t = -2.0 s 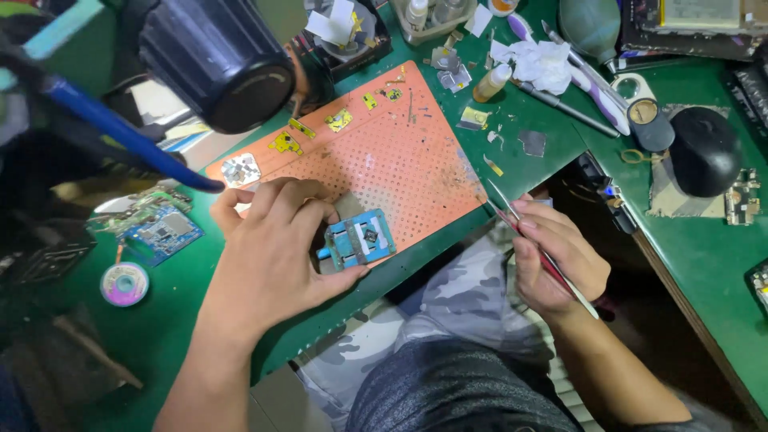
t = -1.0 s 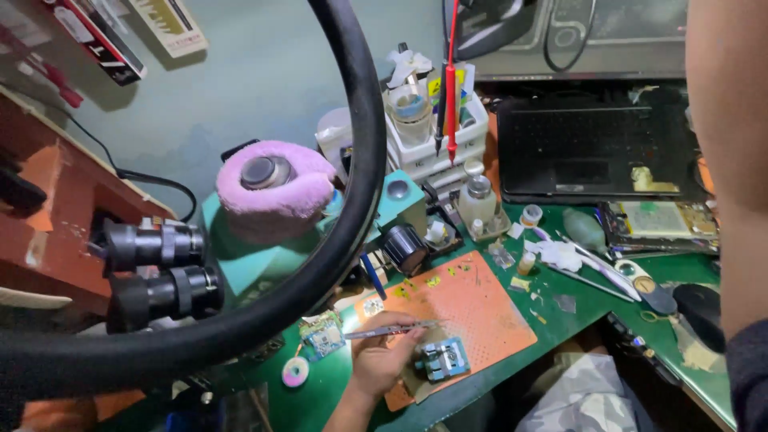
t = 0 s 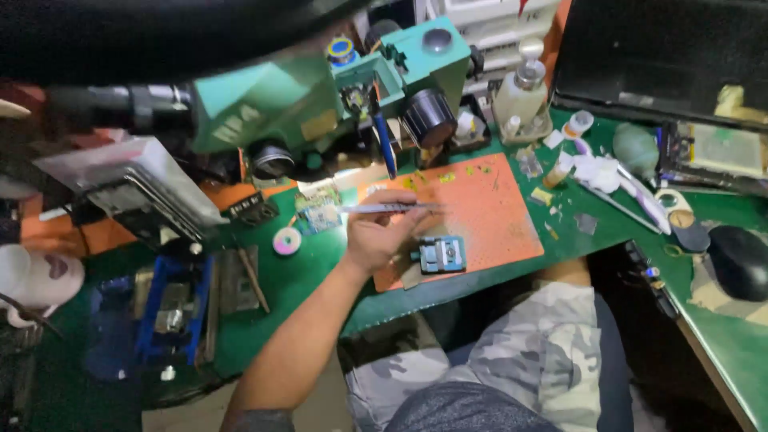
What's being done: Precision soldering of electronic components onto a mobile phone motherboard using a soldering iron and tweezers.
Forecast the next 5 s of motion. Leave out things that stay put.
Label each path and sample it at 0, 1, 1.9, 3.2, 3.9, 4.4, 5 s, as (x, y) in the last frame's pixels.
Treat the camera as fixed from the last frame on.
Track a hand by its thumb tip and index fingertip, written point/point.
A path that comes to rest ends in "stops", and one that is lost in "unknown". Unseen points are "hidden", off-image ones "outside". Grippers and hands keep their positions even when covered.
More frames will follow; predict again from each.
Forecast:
metal tweezers: (391, 209) (382, 235) (392, 241) (403, 255) (401, 252) (395, 251) (393, 249)
soldering iron with green grip: hidden (483, 239) (547, 256) (510, 284) stops
left hand: (419, 212)/(413, 200) (420, 237)/(408, 226) (426, 239)/(414, 230) (427, 247)/(428, 251) (422, 245)/(425, 249) (419, 243)/(421, 248) (413, 240)/(417, 247)

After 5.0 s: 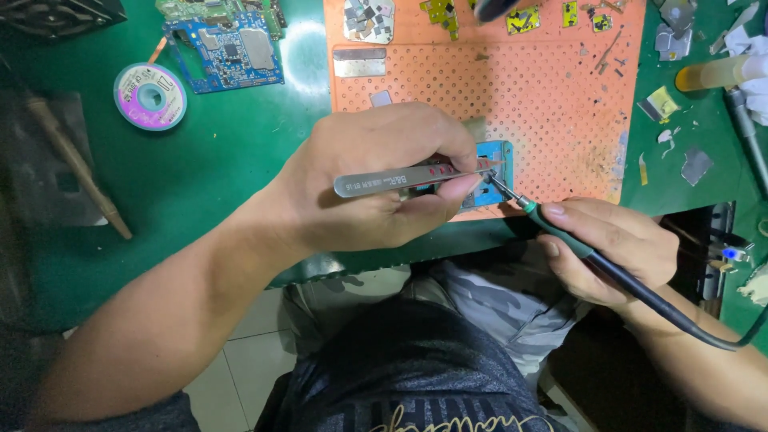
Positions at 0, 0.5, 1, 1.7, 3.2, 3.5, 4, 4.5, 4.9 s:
right hand: (549, 238)/(554, 211) (551, 238)/(555, 211) (550, 237)/(556, 212) (544, 240)/(551, 214) (546, 242)/(551, 211) (547, 241)/(552, 211) (552, 241)/(555, 210) (546, 249)/(542, 224) (541, 249)/(539, 224)

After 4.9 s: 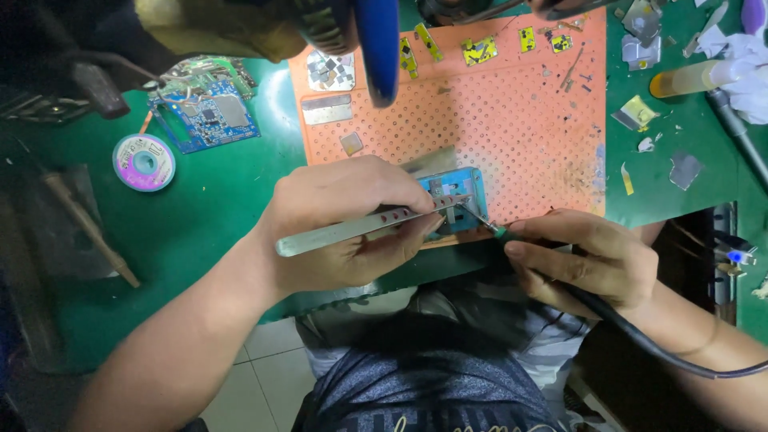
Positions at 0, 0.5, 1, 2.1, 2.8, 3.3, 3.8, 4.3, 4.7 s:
right hand: (523, 272)/(516, 249) (525, 264)/(521, 243) (521, 263)/(524, 245) (516, 256)/(520, 244) (515, 260)/(519, 247) stops

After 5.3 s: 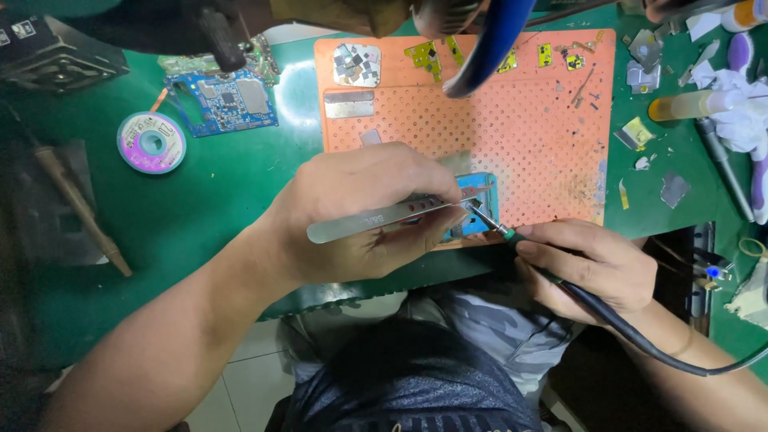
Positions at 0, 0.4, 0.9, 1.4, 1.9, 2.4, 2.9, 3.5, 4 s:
right hand: (520, 267)/(526, 253) (524, 263)/(528, 248) (529, 273)/(533, 257) (526, 266)/(534, 251) (527, 264)/(532, 249) (540, 268)/(549, 240) (543, 269)/(547, 235) (541, 266)/(544, 233) (537, 268)/(540, 233)

